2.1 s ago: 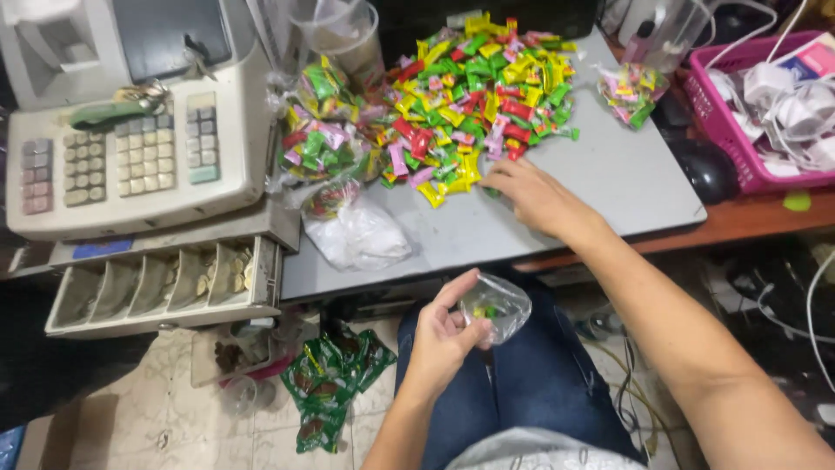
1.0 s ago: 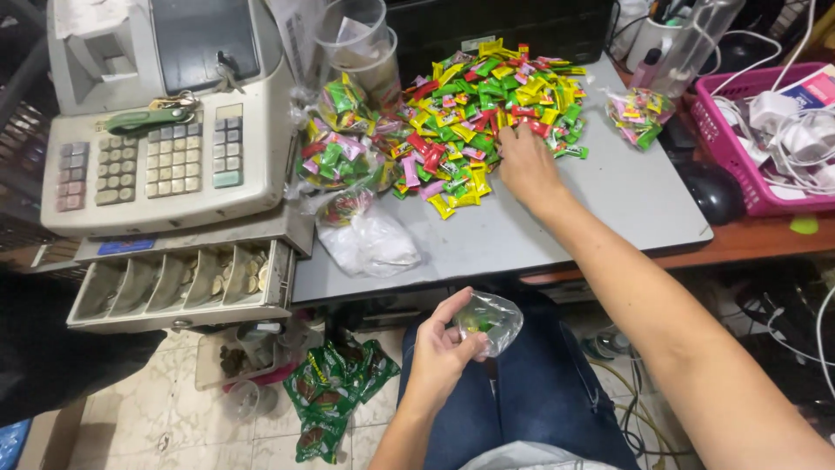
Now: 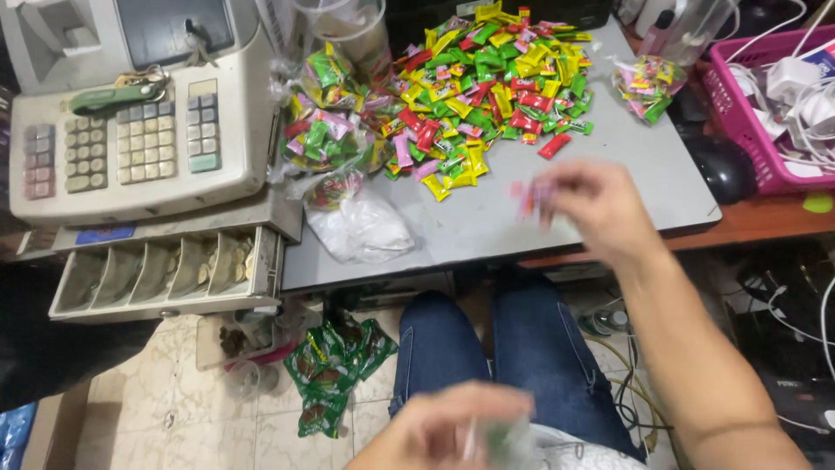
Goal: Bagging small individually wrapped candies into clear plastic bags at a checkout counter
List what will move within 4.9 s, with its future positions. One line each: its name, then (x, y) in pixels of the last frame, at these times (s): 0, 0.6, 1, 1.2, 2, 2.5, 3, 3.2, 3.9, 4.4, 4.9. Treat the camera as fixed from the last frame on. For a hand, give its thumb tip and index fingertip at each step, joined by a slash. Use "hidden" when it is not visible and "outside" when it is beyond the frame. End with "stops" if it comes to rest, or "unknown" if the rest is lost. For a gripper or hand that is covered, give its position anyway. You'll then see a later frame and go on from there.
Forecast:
clear plastic bag of candies: (498, 441) (490, 346) (494, 340) (499, 348) (503, 378) (491, 336) (489, 334) (488, 322) (494, 287) (481, 311) (479, 319)
pink and red wrapped candies: (532, 198) (485, 331) hidden hidden hidden hidden hidden hidden hidden hidden hidden
yellow wrapped candy: hidden hidden hidden hidden (502, 152) (491, 332) (491, 336) (485, 323) stops
yellow wrapped candy: hidden hidden hidden hidden (497, 182) (497, 182) (499, 181) (497, 186) (499, 234) hidden hidden
left hand: (504, 454)/(521, 387) (506, 357)/(488, 297) (501, 356)/(487, 298) (500, 355)/(500, 321) (491, 378)/(498, 352) (490, 344)/(485, 304) (482, 349)/(477, 307) (482, 335)/(475, 294) (492, 300)/(475, 260) (472, 322)/(462, 276) (468, 331)/(459, 284)
right hand: (537, 205)/(536, 194) (522, 356)/(515, 358) (500, 347)/(490, 348) (504, 317)/(504, 319) (511, 164)/(509, 155) (491, 305)/(483, 293) (502, 189)/(480, 177) (513, 183)/(495, 182) (503, 229)/(497, 224) outside (508, 456)/(474, 448)

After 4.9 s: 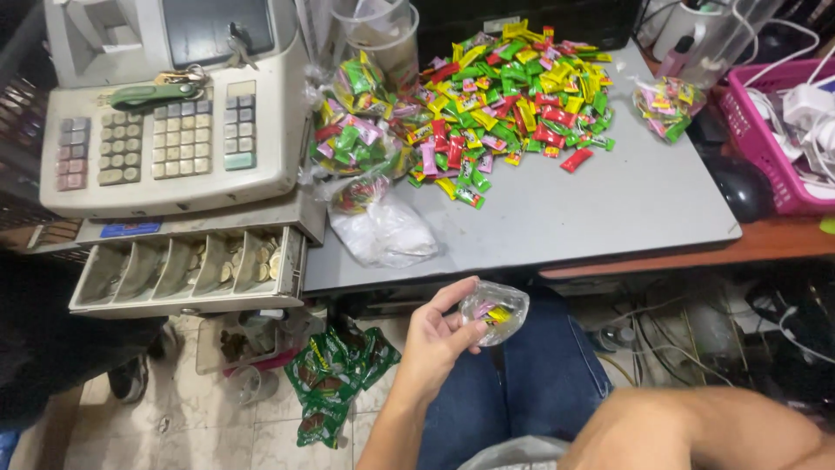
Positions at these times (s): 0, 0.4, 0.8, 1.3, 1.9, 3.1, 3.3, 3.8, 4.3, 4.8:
clear plastic bag of candies: (496, 312) (490, 313) (481, 300) (494, 288) (502, 293) (492, 302) (503, 316) (470, 325) (429, 310) (536, 379)
yellow wrapped candy: (498, 315) (492, 313) (482, 302) (494, 293) (501, 294) hidden hidden hidden hidden hidden
green wrapped candy: (470, 197) (470, 197) (509, 174) (513, 222) (478, 288) hidden hidden hidden hidden hidden
left hand: (485, 323)/(475, 279) (481, 323)/(470, 280) (474, 314)/(463, 271) (488, 304)/(473, 264) (493, 309)/(479, 264) (458, 298)/(487, 332) (473, 319)/(516, 318) (484, 343)/(493, 348) (469, 339)/(465, 333) (509, 341)/(516, 335)
right hand: (548, 427)/(505, 427) (458, 201)/(450, 170) (511, 182)/(504, 173) (516, 231)/(508, 214) (508, 193)/(510, 178) (500, 309)/(508, 305) (481, 360)/(494, 358) (567, 327)/(539, 339) (510, 362)/(507, 365) (519, 334)/(508, 339)

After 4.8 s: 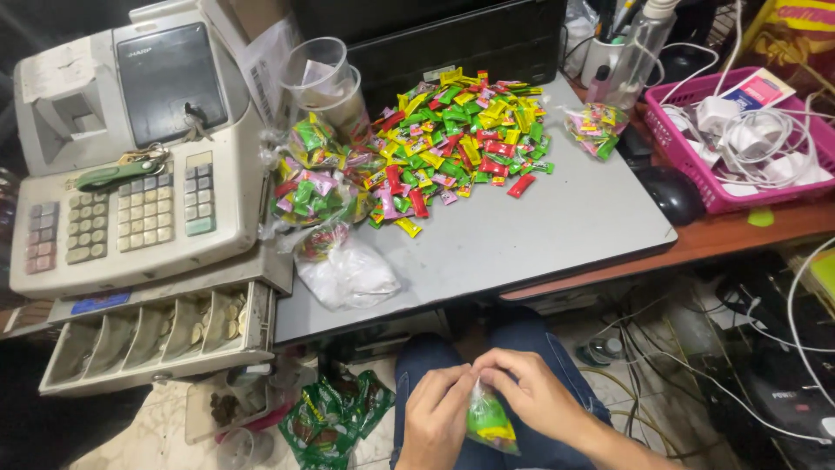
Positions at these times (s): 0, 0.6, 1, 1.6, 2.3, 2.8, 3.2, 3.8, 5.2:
clear plastic bag of candies: (489, 418) (496, 394) (492, 381) (503, 389) (588, 184) (578, 179) stops
left hand: (469, 381)/(475, 374) (466, 372)/(477, 366) (471, 375)/(469, 379) (493, 379)/(486, 365) (498, 318)/(493, 302) (377, 311)/(375, 310) (373, 303)/(371, 300) (383, 300)/(372, 281) (387, 302)/(384, 272)
right hand: (483, 372)/(474, 378) (477, 379)/(478, 364) (476, 376)/(477, 366) (488, 361)/(488, 365) (570, 191)/(593, 162) (412, 274)/(401, 265) (375, 275)/(369, 274) (382, 270)/(377, 263) (394, 262)/(389, 259)

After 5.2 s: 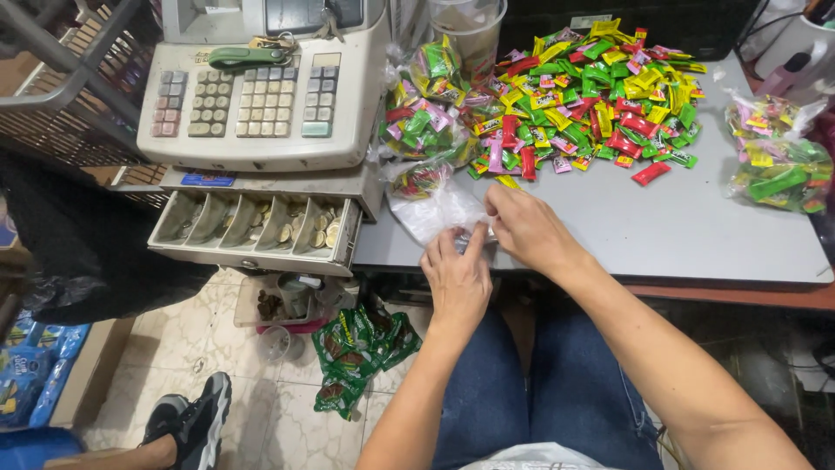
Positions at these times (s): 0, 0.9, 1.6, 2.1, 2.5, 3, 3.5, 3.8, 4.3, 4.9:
clear plastic bag: hidden hidden hidden hidden hidden hidden hidden (481, 249) (467, 274) (537, 324)
left hand: (478, 256)/(485, 225) (496, 255)/(473, 235) (482, 248)/(479, 235) (470, 248)/(476, 252) (488, 247)/(502, 244) (475, 245)/(484, 241) (470, 243)/(475, 241) (464, 247)/(473, 255) (431, 287)/(407, 308) (526, 347)/(514, 314)
right hand: (496, 218)/(493, 213) (519, 249)/(538, 237) (499, 239)/(506, 228) (515, 221)/(532, 210) (507, 232)/(512, 217) (493, 260)/(490, 236) (495, 256)/(478, 233) (470, 250)/(464, 240) (470, 236)/(461, 222) (559, 305)/(556, 285)

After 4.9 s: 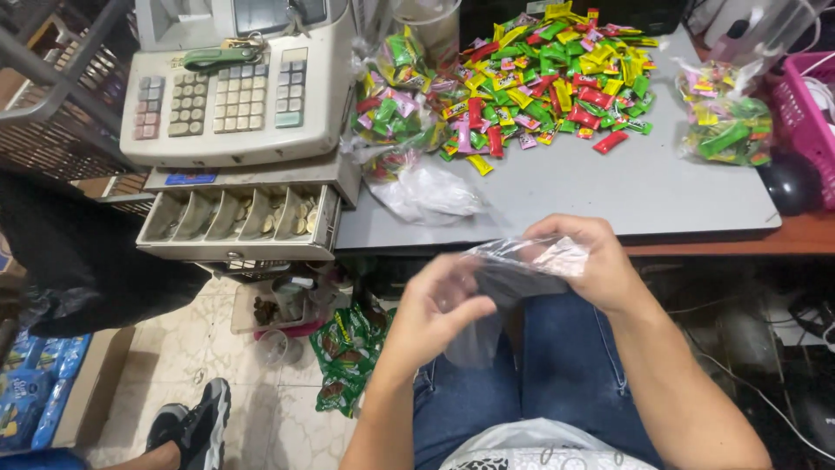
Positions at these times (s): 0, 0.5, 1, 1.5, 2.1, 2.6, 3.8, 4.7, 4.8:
clear plastic bag: (502, 281) (520, 268) (525, 280) (529, 320) (535, 309) (532, 311) (548, 136) (585, 93) (597, 72)
left hand: (491, 301)/(479, 272) (451, 286)/(436, 267) (481, 302)/(446, 271) (502, 305)/(477, 295) (495, 316)/(504, 327) (497, 304)/(528, 304) (556, 126)/(570, 93) (588, 95)/(606, 61) (585, 81)/(607, 43)
right hand: (523, 262)/(519, 245) (598, 227)/(593, 223) (586, 254)/(605, 232) (558, 310)/(557, 304) (574, 245)/(573, 227) (574, 101)/(578, 77) (561, 115)/(541, 113) (607, 76)/(581, 60) (641, 22)/(627, 1)

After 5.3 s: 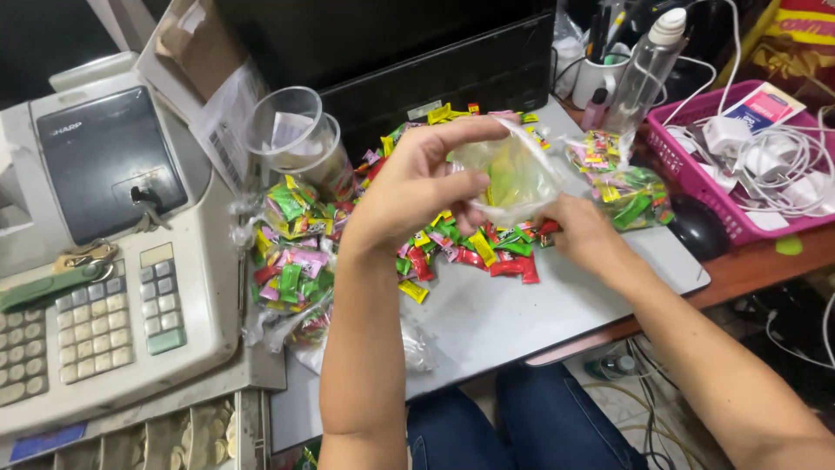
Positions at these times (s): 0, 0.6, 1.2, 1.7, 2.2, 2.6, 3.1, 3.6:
clear plastic bag: (509, 176) (511, 200) (495, 188) (500, 169) (497, 169) (492, 176) (491, 184) (488, 186)
red wrapped candy: (549, 226) (548, 156) (536, 161) (497, 174) hidden hidden hidden hidden
green wrapped candy: hidden (510, 125) (493, 179) (480, 171) hidden hidden hidden hidden
pink wrapped candy: hidden hidden hidden hidden (535, 210) (538, 99) (457, 135) (483, 163)
left hand: (478, 183)/(503, 137) (490, 204)/(502, 164) (486, 192)/(503, 150) (481, 191)/(493, 132) (477, 186)/(488, 131) (485, 188)/(491, 134) (484, 189)/(498, 152) (475, 186)/(492, 139)
right hand: (554, 231)/(538, 228) (524, 157)/(519, 147) (521, 177)/(502, 168) (544, 230)/(518, 194) (537, 218)/(528, 206) (543, 103)/(540, 85) (476, 123)/(462, 113) (501, 164)/(507, 160)

